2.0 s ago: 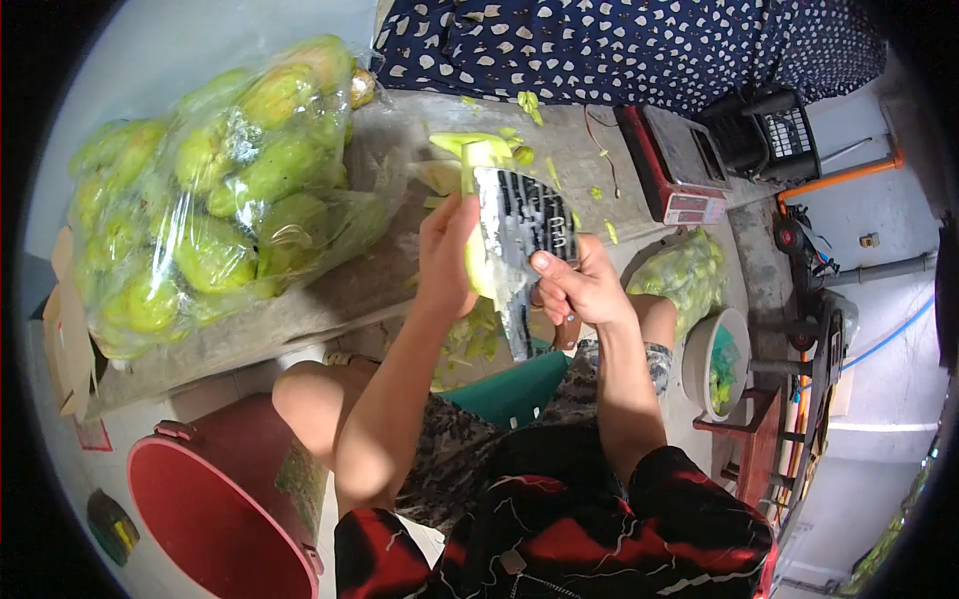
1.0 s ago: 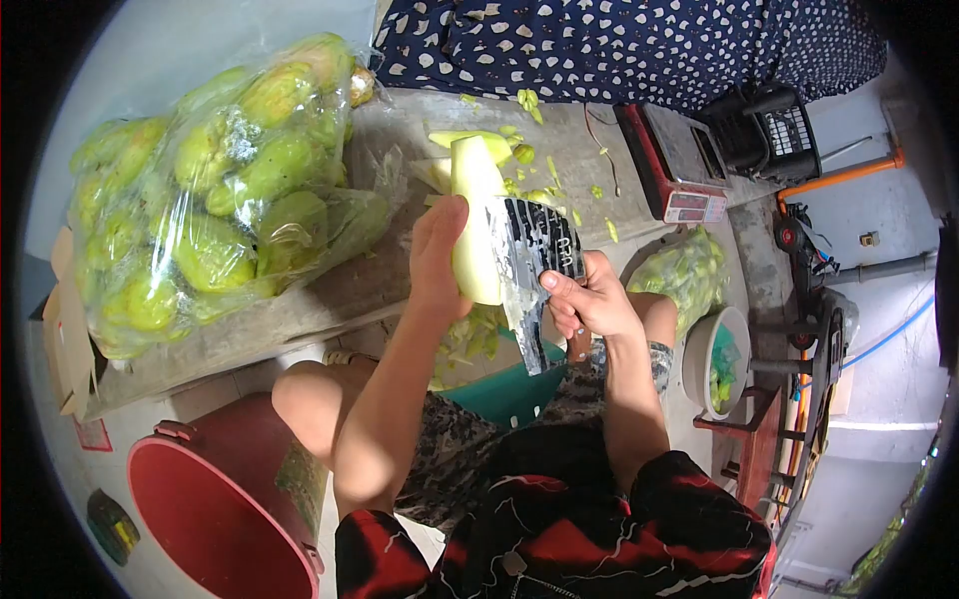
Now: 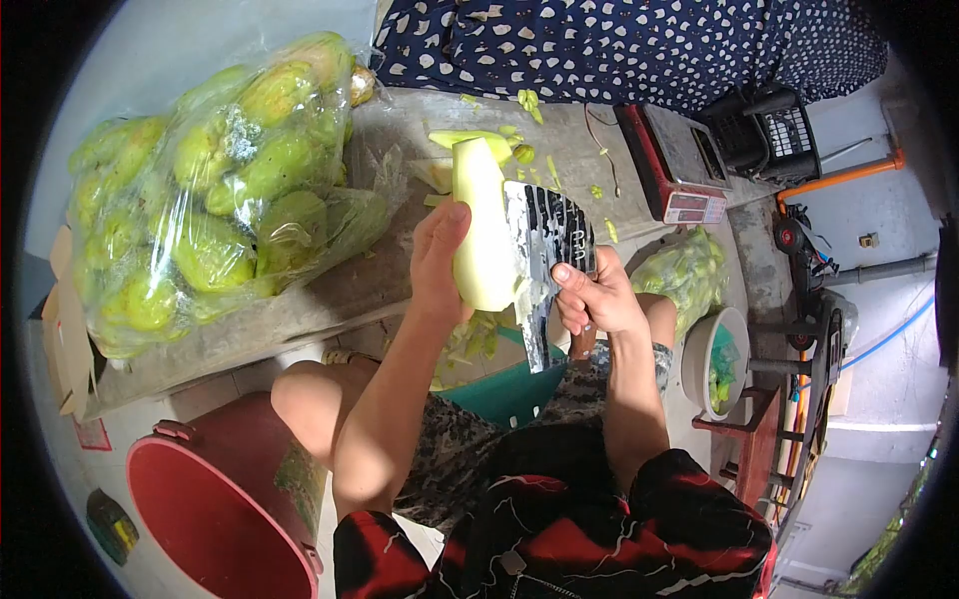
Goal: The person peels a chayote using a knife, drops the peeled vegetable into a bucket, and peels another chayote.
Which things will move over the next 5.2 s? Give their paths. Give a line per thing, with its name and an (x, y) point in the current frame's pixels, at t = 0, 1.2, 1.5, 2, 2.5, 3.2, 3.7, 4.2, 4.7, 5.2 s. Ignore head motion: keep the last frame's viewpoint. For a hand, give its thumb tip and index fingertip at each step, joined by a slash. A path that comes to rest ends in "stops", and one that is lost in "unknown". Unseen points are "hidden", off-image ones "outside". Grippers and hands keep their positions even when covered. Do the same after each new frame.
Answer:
cleaver with dark patterned blade: (548, 255) (557, 241) (646, 213) (558, 219) (570, 258) (596, 264) (595, 231) (623, 189) (603, 205) (601, 202)
peeled chayote half: (482, 228) (474, 216) (453, 211) (451, 219) (486, 219) (147, 312) (214, 476) (196, 475) hidden hidden
left hand: (458, 203)/(489, 205) (448, 188)/(477, 185) (408, 182)/(462, 176) (406, 189)/(443, 182) (485, 208)/(487, 181) (111, 341)/(126, 275) (195, 471)/(187, 460) (182, 469)/(179, 471) (206, 484)/(203, 476) (468, 213)/(471, 179)
right hand: (558, 267)/(575, 292) (565, 254)/(572, 274) (641, 230)/(629, 248) (557, 226)/(556, 235) (565, 274)/(565, 279) (592, 283)/(594, 288) (595, 255)/(597, 253) (620, 209)/(620, 209) (607, 221)/(605, 224) (606, 213)/(603, 220)

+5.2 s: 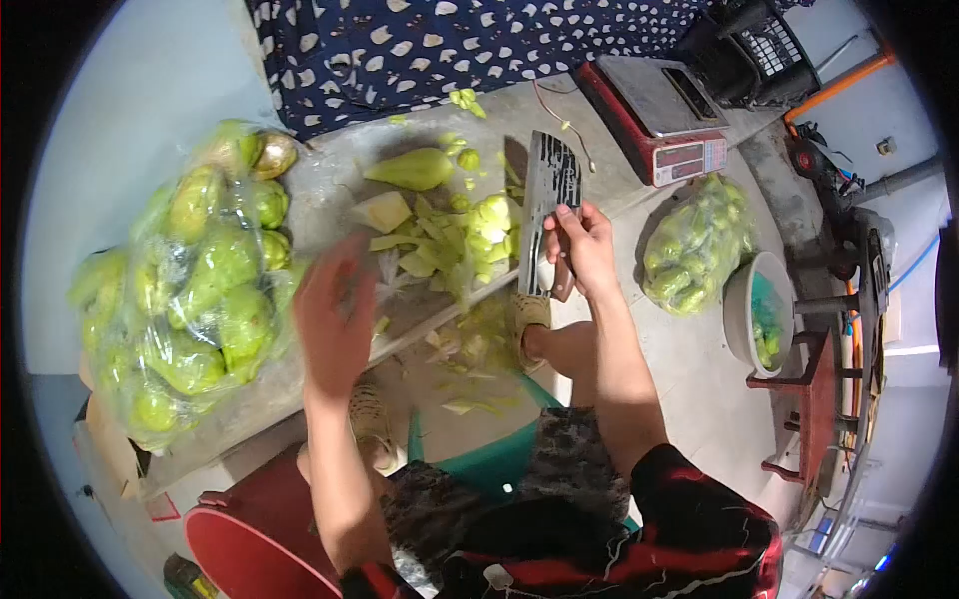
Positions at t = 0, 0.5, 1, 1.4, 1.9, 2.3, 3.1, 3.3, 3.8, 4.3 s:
cleaver with dark patterned blade: (550, 195) (553, 193) (563, 228) (540, 231) (560, 233) (494, 291) (482, 288) (483, 276) (478, 268) (475, 269)
peeled chayote half: (412, 169) (403, 179) (402, 184) (451, 187) (430, 199) (415, 266) (411, 260) (423, 261) stops
left hand: (364, 277)/(356, 239) (436, 212)/(438, 160) (417, 198)/(412, 175) (457, 205)/(438, 171) (408, 193)/(443, 185) (383, 246)/(420, 237) (380, 241)/(411, 233) (392, 244)/(420, 244) (400, 236)/(428, 233) (401, 232)/(432, 229)
right hand: (559, 207)/(558, 216) (554, 210)/(556, 220) (564, 247)/(566, 254) (541, 248)/(543, 258) (567, 243)/(568, 253) (520, 286)/(520, 301) (500, 293)/(506, 309) (498, 284)/(502, 303) (493, 277)/(501, 299) (488, 274)/(492, 295)

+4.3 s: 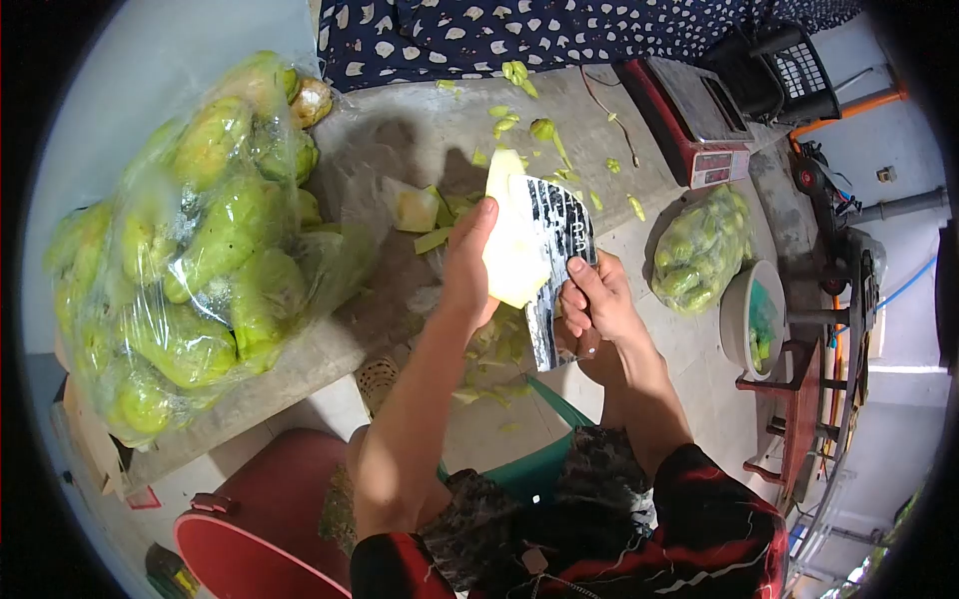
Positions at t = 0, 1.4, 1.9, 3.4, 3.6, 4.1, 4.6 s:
cleaver with dark patterned blade: (559, 250) (611, 218) (502, 284) (503, 268) (502, 265) (533, 253) (560, 246)
peeled chayote half: (511, 232) (424, 213) (438, 215) (478, 219) (476, 219) (482, 218) (474, 212)
left hand: (488, 200)/(516, 201) (368, 198)/(418, 173) (377, 216)/(428, 180) (433, 219)/(467, 193) (441, 218)/(472, 193) (452, 192)/(496, 185) (421, 174)/(497, 176)
right hand: (576, 257)/(572, 280) (610, 247)/(613, 249) (528, 333)/(540, 319) (519, 321)/(534, 311) (518, 318)/(534, 308) (547, 287)/(558, 283) (570, 263)/(576, 268)

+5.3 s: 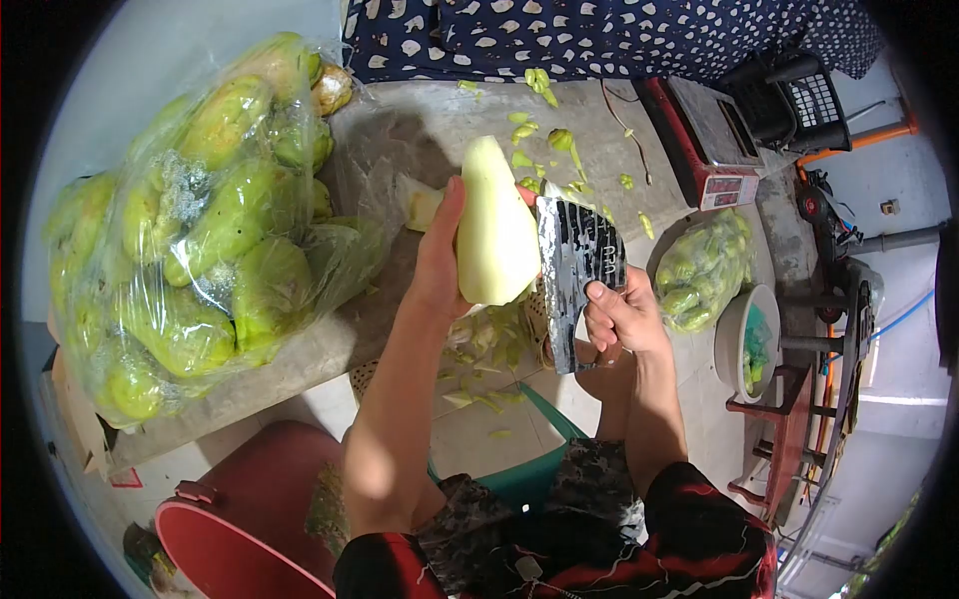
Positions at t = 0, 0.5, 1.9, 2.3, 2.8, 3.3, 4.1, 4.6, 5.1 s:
cleaver with dark patterned blade: (577, 267) (581, 269) (577, 274) (590, 257) (588, 268) (581, 274) (587, 268) (563, 258) (540, 272)
peeled chayote half: (494, 225) (497, 222) (516, 239) (517, 229) (516, 230) (507, 225) (537, 245) (520, 231) (478, 219)
left hand: (451, 176)/(529, 195) (446, 171)/(531, 193) (481, 190)/(538, 199) (459, 186)/(544, 189) (456, 185)/(544, 192) (460, 183)/(540, 192) (500, 200)/(554, 215) (508, 200)/(519, 204) (445, 202)/(473, 177)
right hand: (592, 284)/(597, 295) (593, 288)/(601, 301) (589, 292)/(596, 305) (604, 280)/(607, 292) (598, 291)/(608, 302) (593, 294)/(603, 304) (592, 286)/(603, 303) (565, 285)/(568, 295) (555, 305)/(571, 306)

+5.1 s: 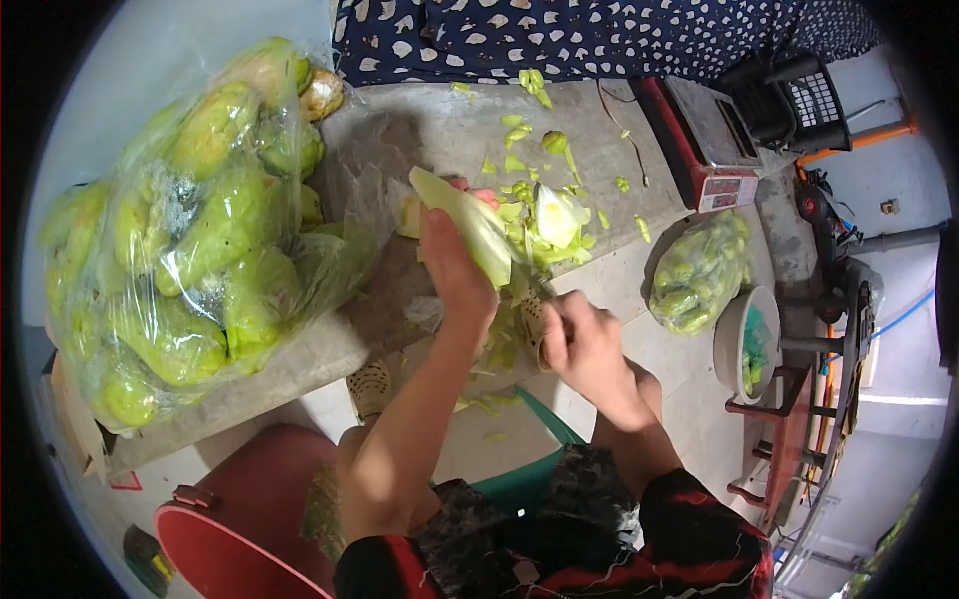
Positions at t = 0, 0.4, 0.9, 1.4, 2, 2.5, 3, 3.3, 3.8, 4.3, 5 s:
cleaver with dark patterned blade: (530, 280) (512, 269) (574, 237) (547, 303) (586, 222) (627, 219) (629, 219) (631, 215) (645, 221) (668, 279) (691, 269)
peeled chayote half: (466, 226) (475, 238) (475, 232) (512, 244) (441, 275) (243, 598) hidden hidden hidden hidden hidden
left hand: (431, 210)/(462, 183) (447, 225)/(477, 193) (420, 194)/(478, 185) (529, 258)/(509, 238) (407, 219)/(469, 219) outside/(204, 589) (214, 558)/(206, 556) (301, 315)/(301, 283) (82, 245)/(76, 203) (286, 261)/(251, 227) (362, 459)/(264, 146)
right hand: (546, 314)/(562, 314) (529, 315)/(543, 315) (575, 274)/(588, 277) (565, 324)/(580, 322) (580, 254)/(595, 267) (622, 238)/(624, 248) (620, 239)/(630, 262) (622, 240)/(633, 262) (637, 246)/(647, 266) (661, 286)/(663, 294) (686, 274)/(686, 283)

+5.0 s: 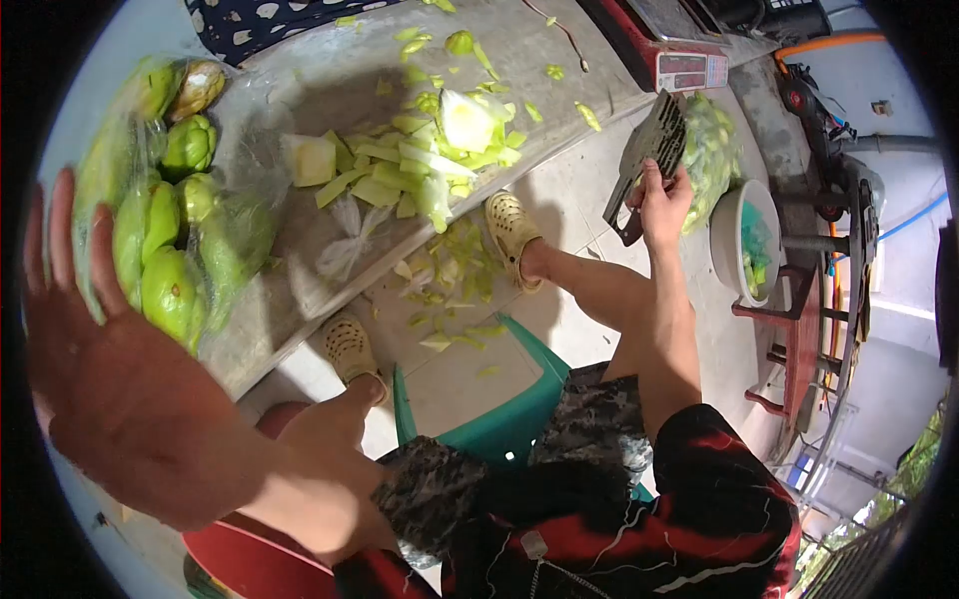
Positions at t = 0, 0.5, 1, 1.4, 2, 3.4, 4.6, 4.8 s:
cleaver with dark patterned blade: (652, 154) (699, 162) (712, 172) (708, 172) (690, 161) (469, 139) (395, 156) (394, 154)
right hand: (647, 160)/(649, 171) (701, 166)/(698, 179) (718, 177)/(716, 186) (716, 172)/(716, 186) (698, 165)/(699, 176) (460, 180)/(480, 170) (372, 222)/(411, 156) (373, 226)/(415, 156)

